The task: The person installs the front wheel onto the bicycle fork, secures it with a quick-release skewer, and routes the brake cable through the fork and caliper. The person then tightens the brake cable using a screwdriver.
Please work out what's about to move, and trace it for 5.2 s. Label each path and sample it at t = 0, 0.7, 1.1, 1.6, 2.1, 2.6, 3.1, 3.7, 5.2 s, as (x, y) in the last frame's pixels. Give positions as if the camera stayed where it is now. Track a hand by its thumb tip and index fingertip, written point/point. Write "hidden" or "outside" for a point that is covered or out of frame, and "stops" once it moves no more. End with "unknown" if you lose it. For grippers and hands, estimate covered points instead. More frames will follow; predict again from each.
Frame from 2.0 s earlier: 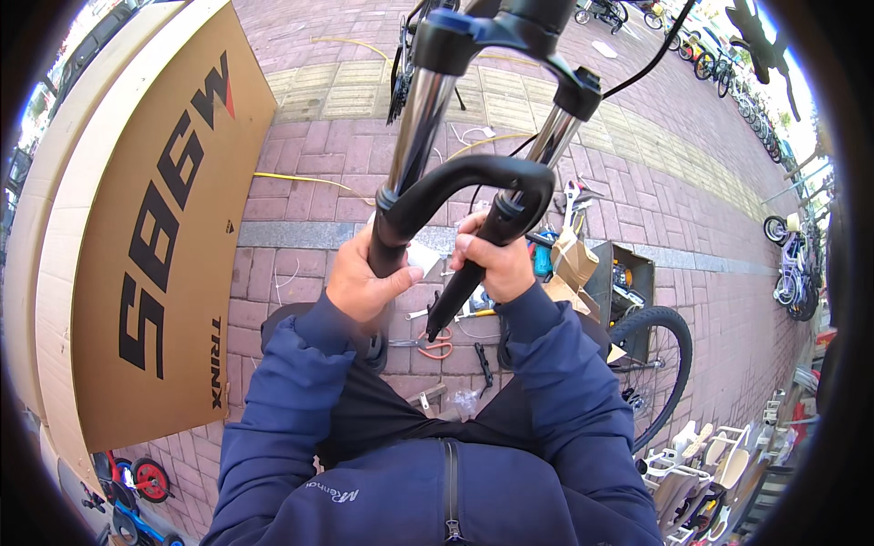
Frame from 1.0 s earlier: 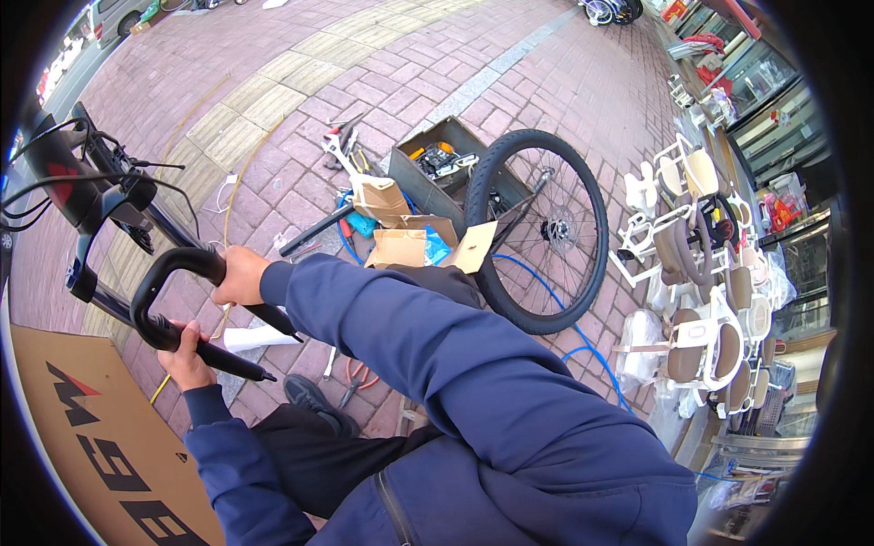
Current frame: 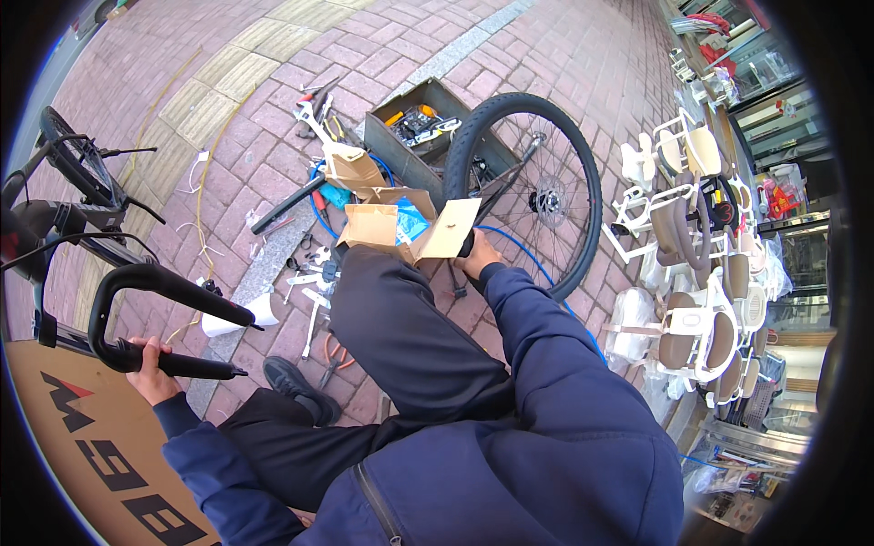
bicycle frame with suspension fork: (68, 266) (95, 222) (99, 201) (91, 187) (76, 217) (67, 232) (61, 225) (73, 180) (89, 207)
front wheel with knobby black tire: (526, 195) (649, 177) (472, 242) (220, 406) (221, 387) (170, 344) (209, 374) (191, 393) (225, 317)
left hand: (152, 340)/(140, 339) (172, 310)/(170, 316) (173, 291)/(167, 287) (177, 283)/(167, 279) (153, 297)/(143, 294) (126, 292)/(121, 291) (127, 288)/(121, 286) (148, 271)/(138, 263) (135, 274)/(125, 269)
right hand: (455, 259)/(474, 230) (738, 140)/(731, 126) unknown

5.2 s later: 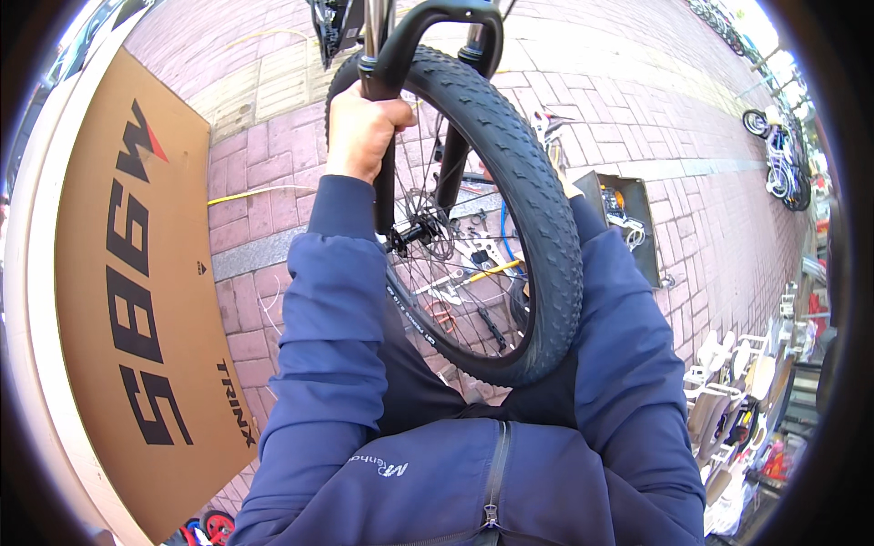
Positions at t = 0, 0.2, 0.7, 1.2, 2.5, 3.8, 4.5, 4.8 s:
bicycle frame with suspension fork: (426, 27) (416, 30) (409, 31) (414, 38) (421, 36) (360, 18) (369, 26) (355, 25)
front wheel with knobby black tire: (462, 221) (457, 216) (457, 216) (457, 216) (457, 216) (396, 248) (395, 238) (395, 250)
left hand: (409, 114)/(401, 101) (410, 114)/(403, 100) (391, 258)/(382, 244) (396, 253)/(392, 242) (401, 196)/(388, 183) (356, 189)/(351, 181) (385, 184)/(376, 179) (363, 162)/(355, 150)
right hand: (495, 156)/(489, 140) (452, 180)/(456, 162) (435, 179)/(440, 170) (436, 179)/(441, 175) (438, 180)/(440, 173) (395, 75)/(349, 104) (408, 81)/(368, 114) (379, 86)/(349, 120)

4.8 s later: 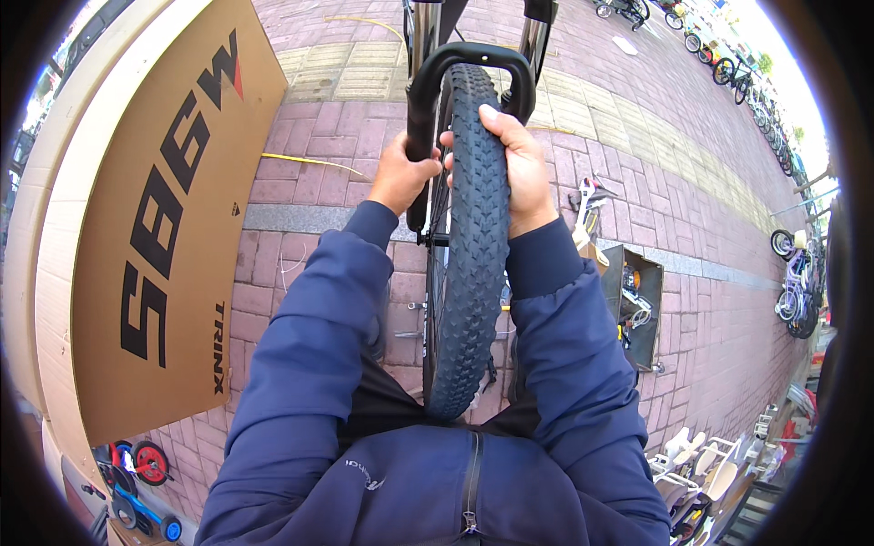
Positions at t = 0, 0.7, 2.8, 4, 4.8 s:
bicycle frame with suspension fork: (471, 48) hidden (458, 37) (549, 38) (577, 9)
front wheel with knobby black tire: (467, 239) (519, 247) stops
quick-release skewer: hidden (484, 373) (556, 238) (566, 194) (623, 202)
black plastic skewer sleeve: hidden (479, 360) (567, 175) (586, 149) (596, 177)
small black skewer nut: hidden hidden (562, 132) (596, 117) (572, 136)
right hand: (491, 107)/(456, 124) (482, 354)/(490, 356) (562, 203)/(556, 197) (571, 169)/(570, 142) (618, 224)/(621, 166)

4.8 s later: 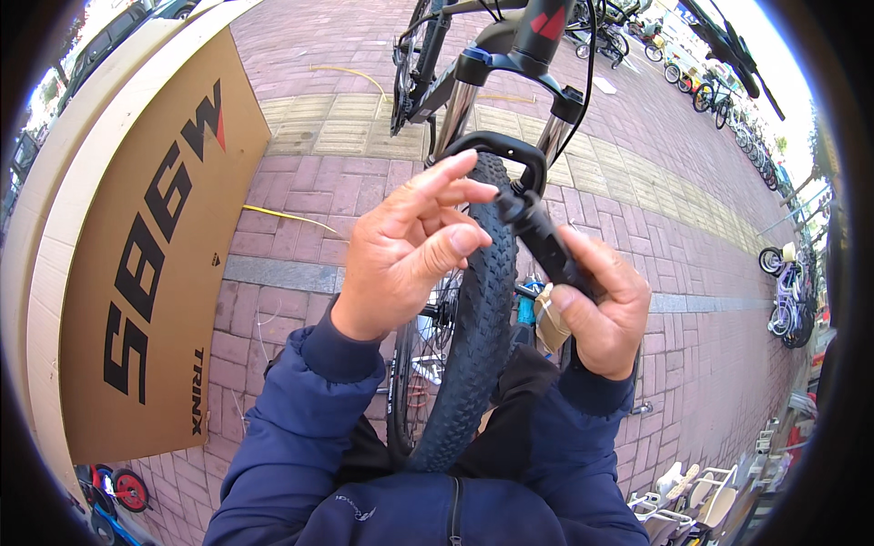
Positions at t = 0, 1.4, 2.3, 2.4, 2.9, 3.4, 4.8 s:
quick-release skewer: (563, 270) (521, 273) (506, 271) (513, 264) (514, 265) (516, 263) (544, 293)
black plastic skewer sleeve: (542, 242) (485, 257) (471, 257) (479, 246) (480, 247) (482, 245) (478, 259)
small black skewer nut: (507, 205) (443, 244) (436, 234) (435, 233) (434, 232) (438, 230) hidden
left hand: (468, 230)/(461, 156) (424, 214)/(454, 217) (421, 202)/(452, 211) (414, 203)/(451, 209) (409, 201)/(447, 208) (414, 208)/(455, 211) (414, 206)/(429, 204)
right hand: (557, 294)/(560, 232) (530, 280)/(524, 255) (524, 277)/(516, 250) (527, 274)/(521, 244) (522, 273)/(518, 245) (524, 273)/(520, 242) (515, 297)/(515, 243)

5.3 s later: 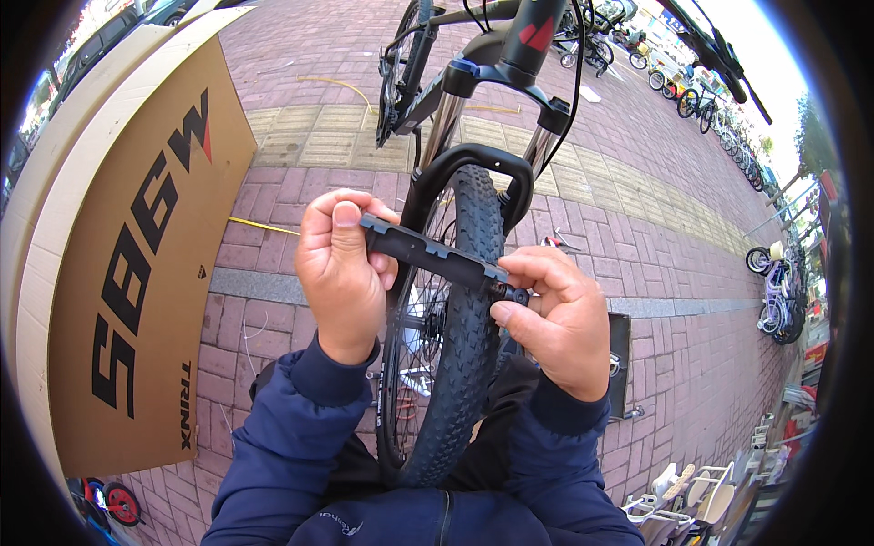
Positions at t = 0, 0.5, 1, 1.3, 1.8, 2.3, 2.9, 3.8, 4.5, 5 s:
bicycle frame with suspension fork: (498, 82) (498, 82) (498, 82) (498, 82) (498, 82) (499, 81) (444, 182) (436, 192) (434, 179) (436, 175)
quick-release skewer: (511, 293) (510, 289) (550, 270) (526, 270) (555, 248) (545, 255) (496, 296) (447, 328) (429, 319) (425, 321)
black plastic skewer sleeve: (430, 255) (419, 254) (189, 174) hidden hidden hidden hidden hidden hidden hidden
left hand: (341, 201)/(362, 201) (326, 208)/(348, 203) (113, 181)/(127, 171) unknown
right hand: (504, 306)/(504, 268) (506, 294)/(504, 280) (578, 296)/(572, 284) (563, 297)/(560, 285) (566, 270)/(564, 265) (547, 270)/(540, 259) (521, 307)/(518, 307) (469, 331)/(466, 336) (435, 323)/(433, 319) (428, 321)/(420, 318)

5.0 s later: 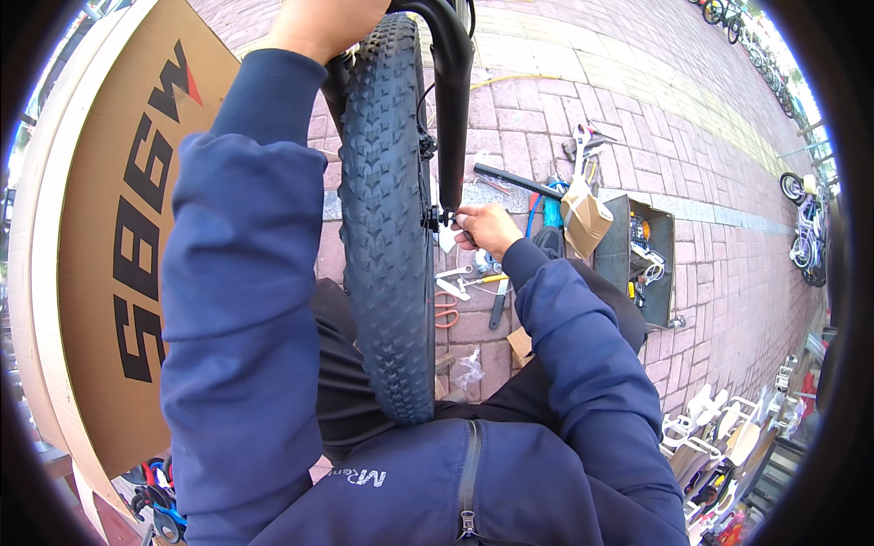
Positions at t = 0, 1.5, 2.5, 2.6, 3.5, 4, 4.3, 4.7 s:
bicycle frame with suspension fork: (448, 55) outside stops
quick-release skewer: (456, 218) (474, 223) stops
left hand: outside (394, 207)/(400, 212) (391, 203)/(396, 204) (393, 201)/(396, 201) (401, 208)/(406, 214) (405, 212)/(405, 216) (403, 208)/(402, 198) (404, 208)/(405, 216)
right hand: (460, 218)/(450, 216) (490, 220)/(475, 214) (487, 215)/(484, 209) (489, 215)/(486, 209) (490, 233)/(478, 226) (489, 229)/(479, 214) (491, 216)/(487, 210) (491, 225)/(483, 217)

